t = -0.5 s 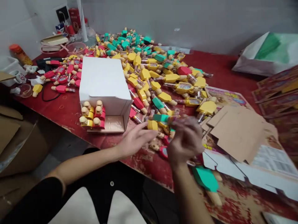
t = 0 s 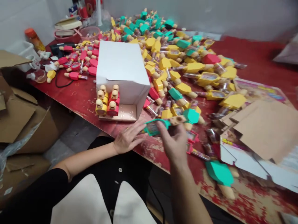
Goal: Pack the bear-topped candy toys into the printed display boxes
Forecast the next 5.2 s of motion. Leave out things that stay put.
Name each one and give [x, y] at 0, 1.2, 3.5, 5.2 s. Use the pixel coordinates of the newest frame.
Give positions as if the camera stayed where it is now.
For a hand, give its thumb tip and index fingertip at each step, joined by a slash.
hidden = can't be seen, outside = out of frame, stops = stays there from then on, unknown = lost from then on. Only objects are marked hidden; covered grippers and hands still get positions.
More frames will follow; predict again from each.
printed display box: [123, 92] [123, 92] [123, 92] [133, 90]
green bear candy toy: [158, 127] [129, 100] stops
green bear candy toy: [176, 95] [176, 95] [193, 138] [133, 114]
yellow bear candy toy: hidden [168, 118] [168, 118] [149, 114]
left hand: [141, 138]/[145, 125] [123, 132]/[130, 125] [121, 137]/[128, 133] [140, 115]/[146, 101]
right hand: [162, 122]/[168, 122] [128, 107]/[131, 101] [188, 141]/[186, 128] [145, 116]/[146, 115]

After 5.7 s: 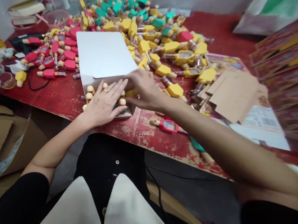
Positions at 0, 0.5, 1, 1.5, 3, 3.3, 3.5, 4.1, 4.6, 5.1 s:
printed display box: [107, 78] [113, 80] [114, 85] [114, 85] [107, 83] [106, 86] [109, 82] [116, 97] [118, 95] [127, 94]
yellow bear candy toy: hidden [197, 95] [180, 116] [132, 97] [126, 92] [126, 92] [126, 92] hidden hidden hidden
left hand: [126, 107]/[128, 82] [140, 93]/[145, 77] [139, 135]/[141, 121] [126, 129]/[131, 120] [120, 132]/[124, 126] [108, 112]/[78, 93] [106, 107]/[81, 87] [103, 121]/[105, 117] [100, 122]/[105, 117] [98, 116]/[95, 108]
right hand: [138, 84]/[135, 79] [178, 100]/[188, 88] [175, 119]/[177, 109] [134, 102]/[131, 105] [132, 108]/[144, 83] [159, 12]/[121, 46] [179, 5]/[132, 29] [123, 113]/[131, 115] [125, 112]/[128, 113] [130, 111]/[134, 113]

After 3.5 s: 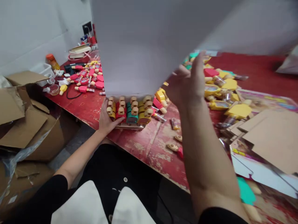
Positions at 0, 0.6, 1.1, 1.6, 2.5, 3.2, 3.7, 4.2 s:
printed display box: [130, 100] [135, 113] [136, 112] [144, 112] [143, 108] [142, 109] [134, 104] hidden
left hand: [125, 119]/[108, 100] [119, 132]/[121, 129] [116, 132]/[121, 129] [116, 126]/[113, 119] [107, 104]/[108, 96] [118, 106]/[114, 97] [121, 115]/[114, 105] unknown
right hand: [189, 58]/[155, 66] [139, 128]/[147, 132] [141, 128]/[144, 131] [146, 128]/[150, 131] [147, 130]/[148, 131] [155, 111]/[167, 100] [196, 130]/[200, 119] outside

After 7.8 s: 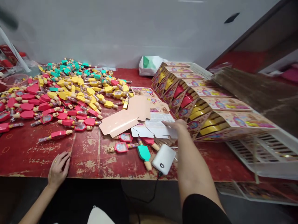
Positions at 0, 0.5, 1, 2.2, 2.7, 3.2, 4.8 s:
printed display box: hidden hidden [87, 118] [11, 200] [70, 148] [80, 136] hidden
left hand: [69, 161]/[71, 154] [76, 149]/[75, 138] [78, 113]/[81, 109] unknown

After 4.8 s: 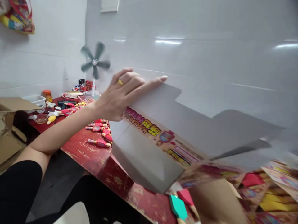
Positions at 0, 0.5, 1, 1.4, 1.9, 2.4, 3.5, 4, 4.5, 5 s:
printed display box: [168, 137] [174, 128] [143, 148] [131, 163] [129, 158] [131, 158] [129, 153] [128, 154] stops
left hand: [147, 113]/[168, 82] [175, 80]/[209, 65] [137, 145]/[150, 131] [117, 157]/[128, 152] [120, 156]/[126, 154] [124, 161]/[127, 154] [117, 135]/[123, 132] [119, 142]/[120, 135] [119, 144]/[120, 138] [118, 142]/[120, 140]

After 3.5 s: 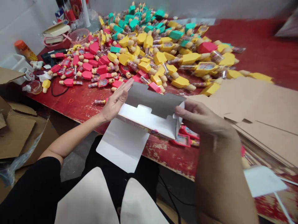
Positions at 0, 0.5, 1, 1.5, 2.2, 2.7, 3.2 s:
printed display box: [149, 115] [148, 115] [148, 115] [145, 117] [141, 120] [141, 127] [159, 113]
left hand: [125, 92]/[137, 82] [132, 99]/[132, 87] [131, 103]/[132, 91] [131, 99]/[133, 96] [136, 122]/[139, 119] [127, 131]/[116, 125] [159, 136]/[151, 117]
right hand: [173, 107]/[167, 108] [180, 105]/[157, 96] [176, 100]/[157, 96] [162, 118]/[153, 106] [151, 126]/[149, 118] [152, 125]/[150, 115] [190, 134]/[175, 119]

